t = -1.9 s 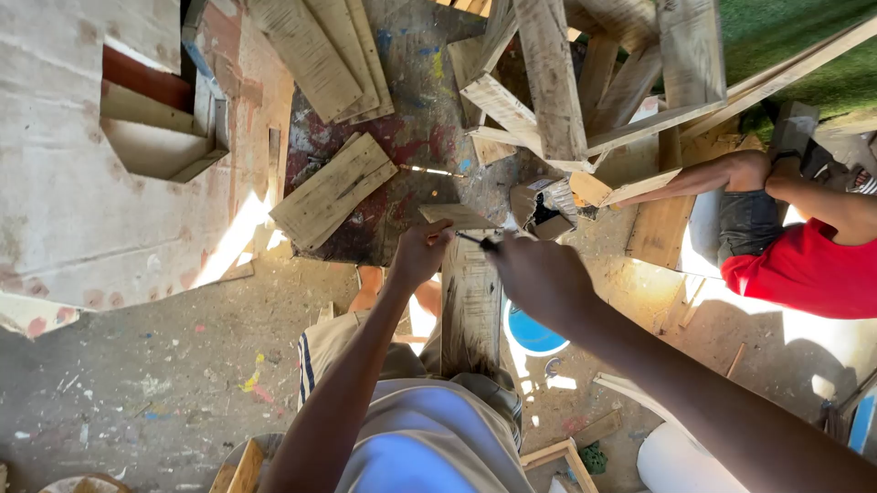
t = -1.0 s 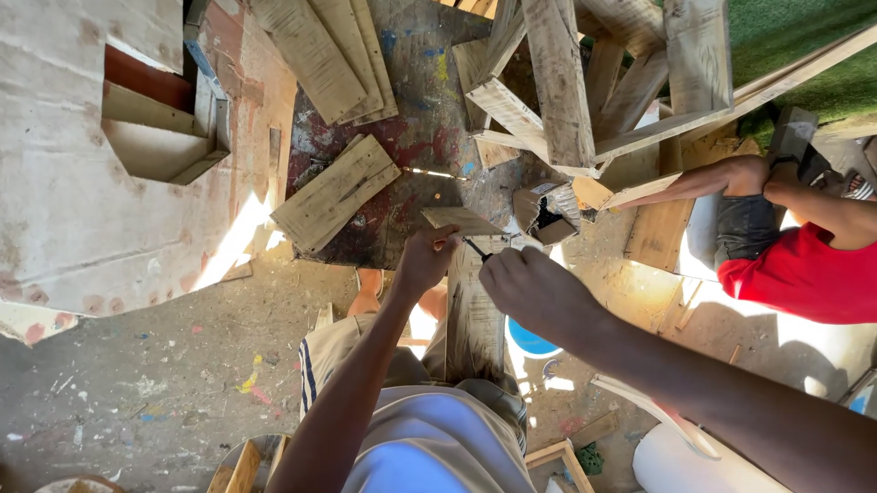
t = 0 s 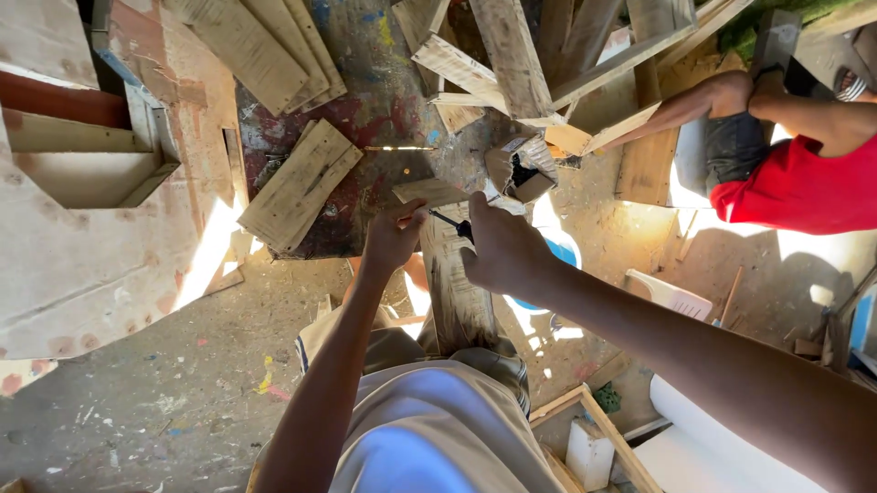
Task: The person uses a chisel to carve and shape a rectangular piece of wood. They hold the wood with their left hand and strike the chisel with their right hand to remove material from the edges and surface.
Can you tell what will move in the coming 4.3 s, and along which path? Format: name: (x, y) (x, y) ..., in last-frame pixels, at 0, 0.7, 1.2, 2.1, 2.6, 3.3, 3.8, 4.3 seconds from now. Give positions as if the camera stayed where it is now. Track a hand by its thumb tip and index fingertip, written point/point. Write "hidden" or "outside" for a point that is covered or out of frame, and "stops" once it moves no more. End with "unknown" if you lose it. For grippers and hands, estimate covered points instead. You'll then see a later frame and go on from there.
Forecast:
black-handled screwdriver: (463, 229) (459, 218) (454, 228) (471, 222) (465, 227) (445, 226) (503, 217) (572, 361)
left hand: (428, 215)/(426, 200) (425, 214)/(425, 201) (428, 212)/(427, 200) (428, 219)/(428, 204) (436, 214)/(435, 199) (427, 218)/(426, 203) (426, 208)/(416, 192) (436, 210)/(443, 209)
right hand: (465, 254)/(474, 225) (468, 225)/(474, 222) (481, 247)/(478, 244) (478, 206)/(493, 218) (497, 245)/(480, 234) (473, 248)/(462, 229) (520, 222)/(522, 222) (588, 379)/(577, 378)

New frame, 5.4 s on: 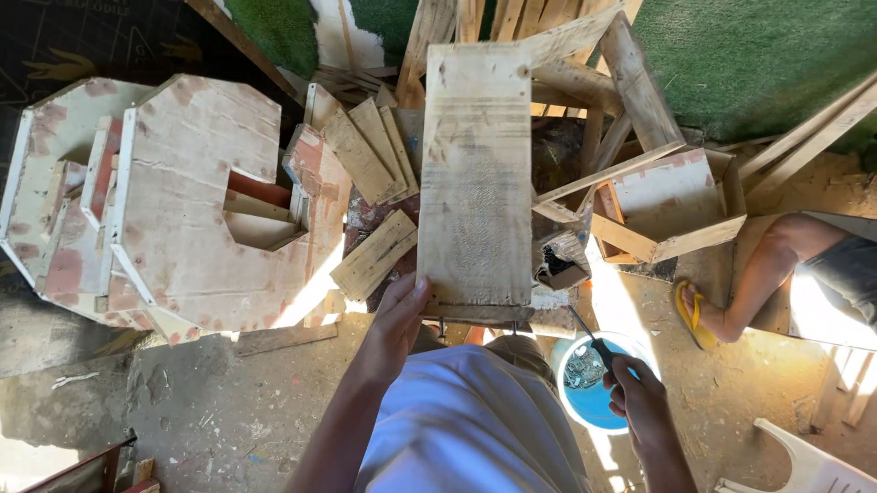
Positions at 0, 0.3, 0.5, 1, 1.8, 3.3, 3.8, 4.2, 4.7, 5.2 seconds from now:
black-handled screwdriver: (599, 345) (602, 358) (609, 356) (550, 337) (496, 299) (520, 357) (492, 284) (489, 283) (500, 283) (494, 273)
L-shaped wooden plank assembly: (477, 199) (499, 205) (497, 208) (469, 294) (464, 326) (461, 324) (458, 324) (459, 327) (464, 316) (463, 316)
left hand: (427, 279)/(463, 271) (454, 278)/(490, 281) (449, 271)/(482, 271) (441, 253)/(452, 258) (464, 275)/(461, 287) (463, 275)/(458, 285) (461, 275)/(456, 288) (463, 275)/(457, 288) (474, 270)/(457, 281) (472, 269)/(457, 279)
right hand: (617, 360)/(606, 362) (621, 370)/(610, 374) (628, 368)/(617, 369) (549, 345)/(548, 349) (492, 307)/(502, 302) (515, 352)/(516, 354) (488, 294)/(498, 280) (485, 290)/(497, 281) (498, 294)/(516, 289) (500, 275)/(504, 292)

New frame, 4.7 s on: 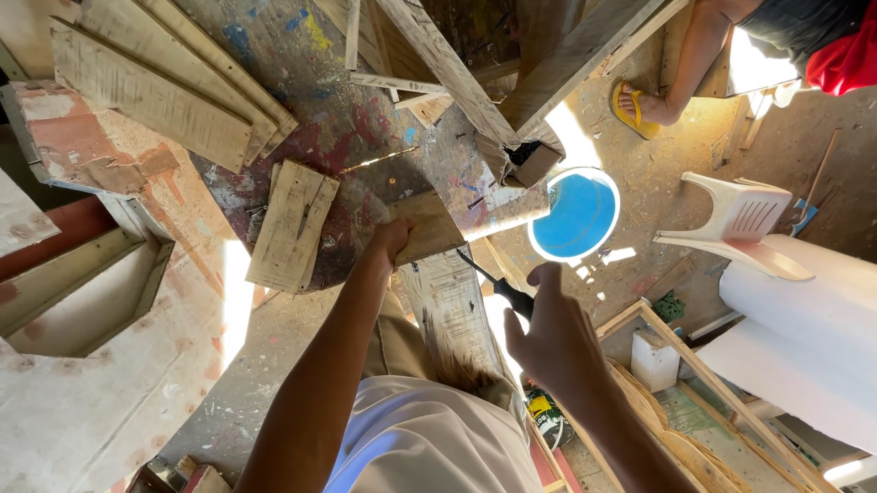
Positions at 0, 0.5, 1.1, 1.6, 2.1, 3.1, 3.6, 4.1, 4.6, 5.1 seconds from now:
black-handled screwdriver: (503, 288) (494, 285) (492, 288) (492, 290) (492, 298) (480, 294) (500, 288) (500, 293) (504, 277) (496, 283)
right hand: (510, 312)/(525, 286) (506, 291)/(516, 305) (516, 317)/(522, 303) (504, 322)/(526, 306) (499, 329)/(518, 329) (496, 323)/(499, 307) (505, 312)/(519, 293) (505, 323)/(520, 283) (505, 278)/(519, 280) (497, 289)/(512, 301)

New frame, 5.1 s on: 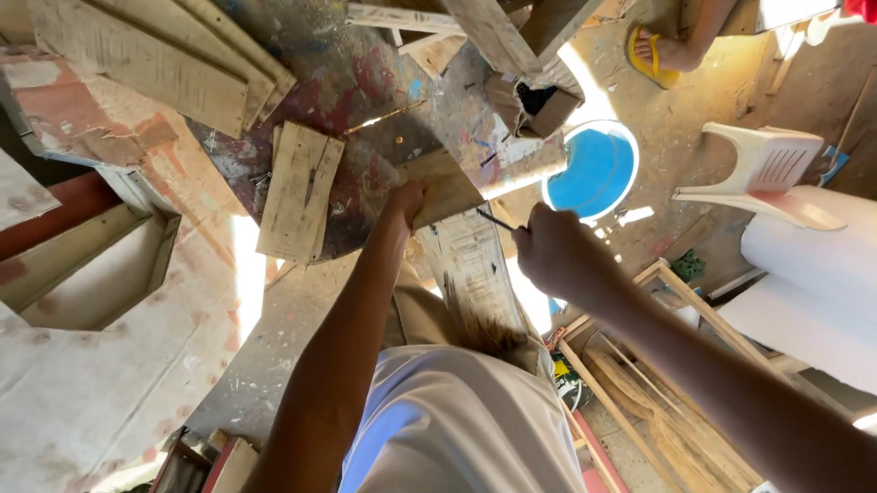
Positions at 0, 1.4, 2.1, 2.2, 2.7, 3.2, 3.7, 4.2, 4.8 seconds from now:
black-handled screwdriver: (517, 231) (515, 233) (512, 240) (513, 234) (509, 252) (504, 250) (510, 259) (505, 254) (510, 240)
right hand: (519, 237)/(535, 250) (530, 231)/(555, 252) (535, 274)/(544, 259) (521, 239)/(548, 260) (510, 268)/(532, 281) (520, 283)/(523, 263) (503, 293)/(541, 247) (543, 289)/(518, 262) (525, 264)/(559, 271)

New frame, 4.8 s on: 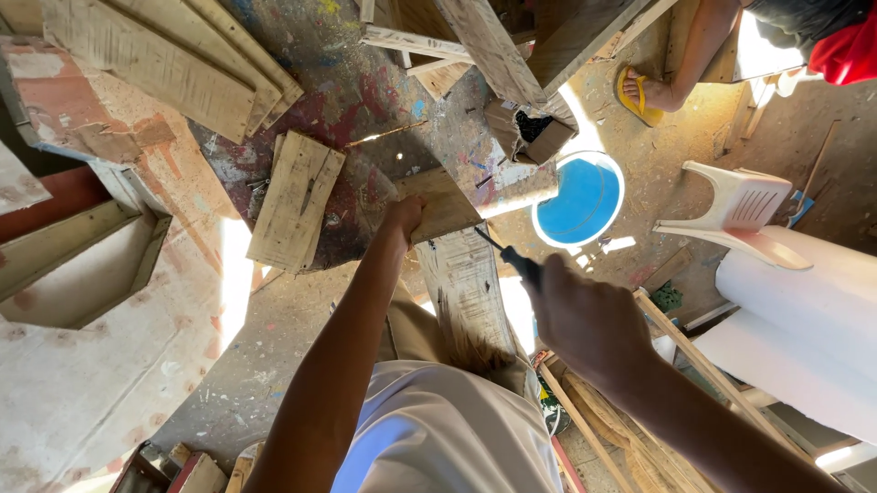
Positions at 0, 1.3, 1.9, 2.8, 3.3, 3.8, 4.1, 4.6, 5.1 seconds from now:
black-handled screwdriver: (510, 255) (514, 261) (520, 265) (544, 254) (517, 263) (517, 261) (512, 265) (508, 278) (504, 251)
left hand: (428, 201)/(425, 203) (450, 200)/(430, 206) (428, 203)/(428, 209) (435, 199)/(420, 206) (427, 202)/(432, 203) (432, 199)/(432, 204) (430, 199)/(432, 201) (430, 201)/(430, 205) (450, 203)/(430, 210)
right hand: (524, 279)/(556, 288) (532, 291)/(542, 267) (542, 296)/(554, 297) (559, 279)/(571, 266) (536, 292)/(537, 281) (532, 290)/(534, 283) (527, 297)/(531, 288) (519, 318)/(529, 306) (505, 271)/(535, 270)

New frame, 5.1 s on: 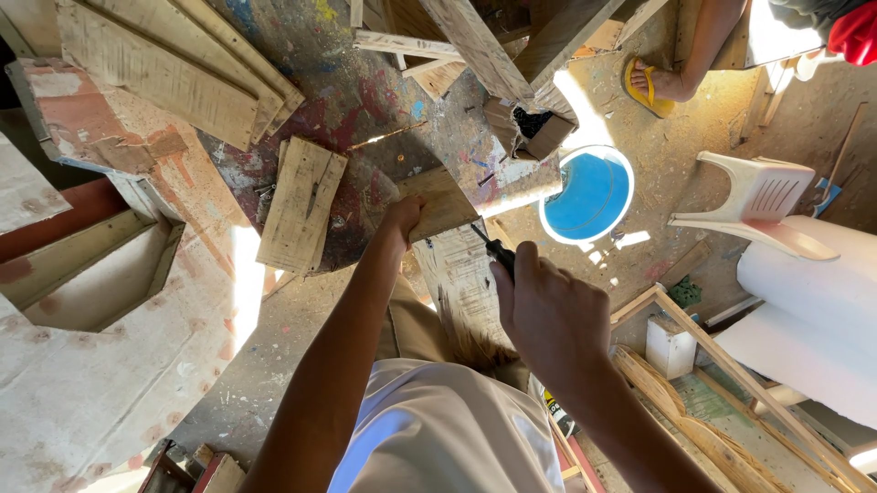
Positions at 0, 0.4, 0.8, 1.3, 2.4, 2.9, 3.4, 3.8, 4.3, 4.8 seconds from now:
black-handled screwdriver: (495, 248) (499, 246) (504, 255) (500, 269) (502, 250) (513, 250) (496, 267) (509, 265) (512, 275) (506, 283)
left hand: (449, 202)/(431, 210) (445, 199)/(429, 206) (445, 198)/(429, 209) (431, 205)/(428, 213) (447, 199)/(434, 211) (445, 203)/(431, 210) (428, 204)/(421, 213) (441, 209)/(431, 217) (437, 212)/(424, 217) (442, 205)/(422, 214)
right hand: (496, 267)/(527, 265) (509, 266)/(534, 270) (532, 290)/(537, 268) (510, 292)/(526, 277) (519, 278)/(523, 250) (508, 270)/(529, 244) (528, 297)/(512, 274) (513, 283)/(540, 290) (528, 312)/(541, 299) (503, 308)/(517, 320)

